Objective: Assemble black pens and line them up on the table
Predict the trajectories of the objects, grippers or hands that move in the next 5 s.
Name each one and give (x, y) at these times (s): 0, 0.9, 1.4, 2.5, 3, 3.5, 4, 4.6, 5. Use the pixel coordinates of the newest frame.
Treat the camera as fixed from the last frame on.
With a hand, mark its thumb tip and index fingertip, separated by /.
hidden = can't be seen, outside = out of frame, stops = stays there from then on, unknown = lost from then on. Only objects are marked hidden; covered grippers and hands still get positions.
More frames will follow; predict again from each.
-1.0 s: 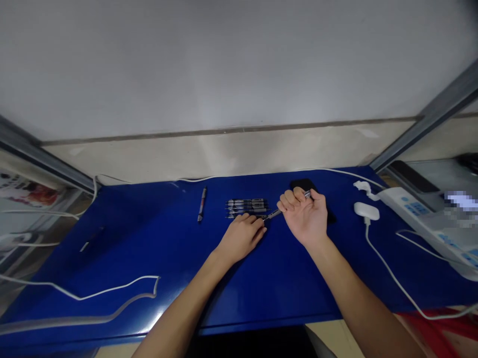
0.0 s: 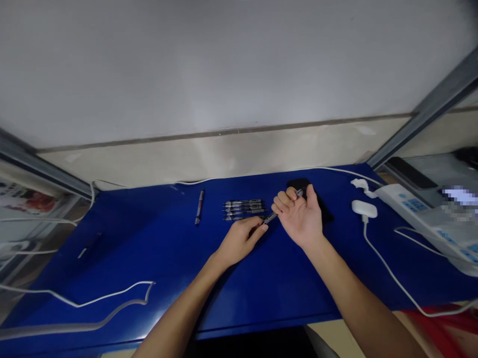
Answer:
black pen with grey barrel: (283, 208) (233, 201) (195, 199) hidden (188, 209) stops
left hand: (268, 227)/(264, 236) (233, 199)/(238, 201) (200, 197)/(197, 201) (200, 201)/(192, 198) (229, 203)/(224, 197) (252, 220)/(254, 213) (250, 217)/(252, 216) (251, 217)/(252, 216) (252, 220)/(255, 214)
right hand: (308, 183)/(299, 202) (246, 221)/(250, 232) (280, 199)/(288, 187) (258, 221)/(258, 217) (258, 222)/(259, 220) (257, 218)/(252, 219) (259, 213)/(260, 221) (257, 218)/(255, 207) (258, 216)/(249, 205)

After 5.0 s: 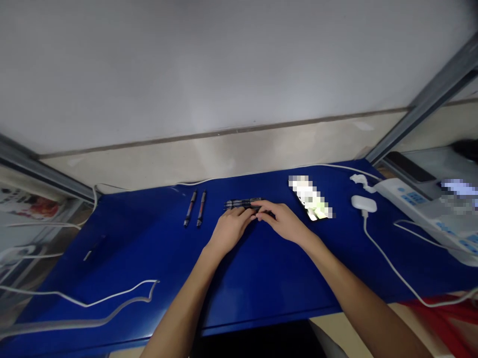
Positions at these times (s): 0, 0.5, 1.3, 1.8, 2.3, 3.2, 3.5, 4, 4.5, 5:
small black pen cap: (259, 211) (259, 211) (259, 211) (259, 211) (275, 193) (271, 200) stops
left hand: (254, 217)/(256, 212) (252, 214)/(252, 210) (251, 214)/(251, 210) (253, 215)/(252, 212) (243, 207)/(243, 212) (250, 212)/(245, 217) (237, 203)/(233, 218) (236, 202)/(231, 218) (237, 203)/(233, 218) (242, 206)/(238, 217)
right hand: (259, 214)/(250, 203) (277, 195)/(283, 182) (276, 193)/(272, 187) (258, 213)/(258, 209) (279, 190)/(276, 191) (262, 206)/(264, 217) (265, 203)/(263, 204) (264, 204)/(263, 207) (267, 200)/(268, 214) (267, 201)/(269, 216)

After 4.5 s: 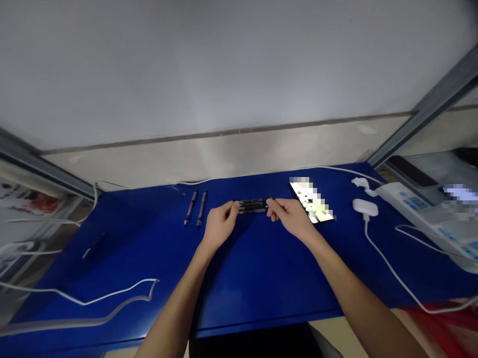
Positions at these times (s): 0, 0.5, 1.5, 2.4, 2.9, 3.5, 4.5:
left hand: (238, 203)/(233, 218) (242, 207)/(238, 218) (239, 205)/(238, 215) (246, 209)/(241, 220) (244, 209)/(240, 219) (245, 210)/(241, 219) (241, 207)/(237, 217)
right hand: (268, 201)/(268, 216) (267, 202)/(269, 217) (265, 205)/(262, 207) (282, 193)/(284, 187) (282, 198)/(291, 184) (270, 205)/(274, 199) (278, 194)/(274, 194)

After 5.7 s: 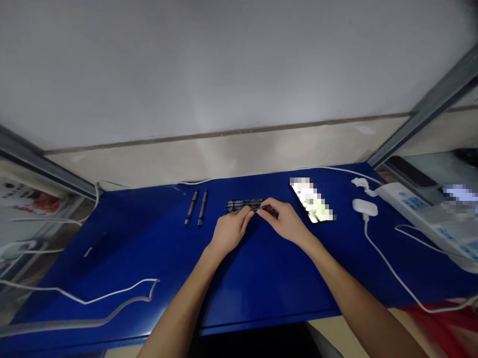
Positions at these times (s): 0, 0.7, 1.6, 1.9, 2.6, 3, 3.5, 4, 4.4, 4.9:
black pen with clear barrel: (252, 212) (252, 213) (254, 212) (244, 210) (272, 210) (274, 214) (278, 211) stops
left hand: (251, 214)/(251, 216) (253, 216)/(253, 217) (256, 217)/(258, 216) (247, 207)/(248, 209) (266, 223)/(267, 227) (262, 213)/(271, 230) (246, 204)/(269, 221) stops
right hand: (259, 210)/(260, 212) (260, 210)/(261, 215) (258, 211)/(260, 221) (252, 222)/(245, 209) (282, 190)/(270, 200) (291, 187)/(289, 207) (295, 188)/(296, 205) stops

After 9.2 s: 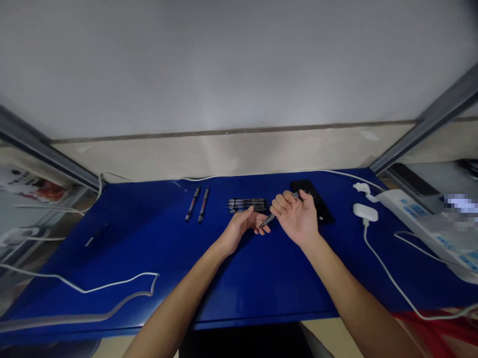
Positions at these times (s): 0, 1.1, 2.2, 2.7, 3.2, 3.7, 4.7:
black pen with reddish barrel: (203, 205) (203, 205) hidden hidden (198, 201) (196, 202) (191, 205)
black pen with clear barrel: (280, 211) (262, 196) (208, 200) (206, 197) (202, 197) (199, 198) (195, 205)
left hand: (253, 206)/(270, 221) (241, 200)/(244, 198) (211, 203)/(204, 200) (206, 200)/(203, 205) (203, 199)/(197, 192) (201, 199)/(193, 198) (246, 210)/(245, 202)
right hand: (297, 188)/(298, 206) (286, 190)/(275, 192) (255, 217)/(256, 228) (257, 216)/(256, 227) (256, 216)/(257, 228) (257, 216)/(257, 226) (259, 219)/(257, 218)

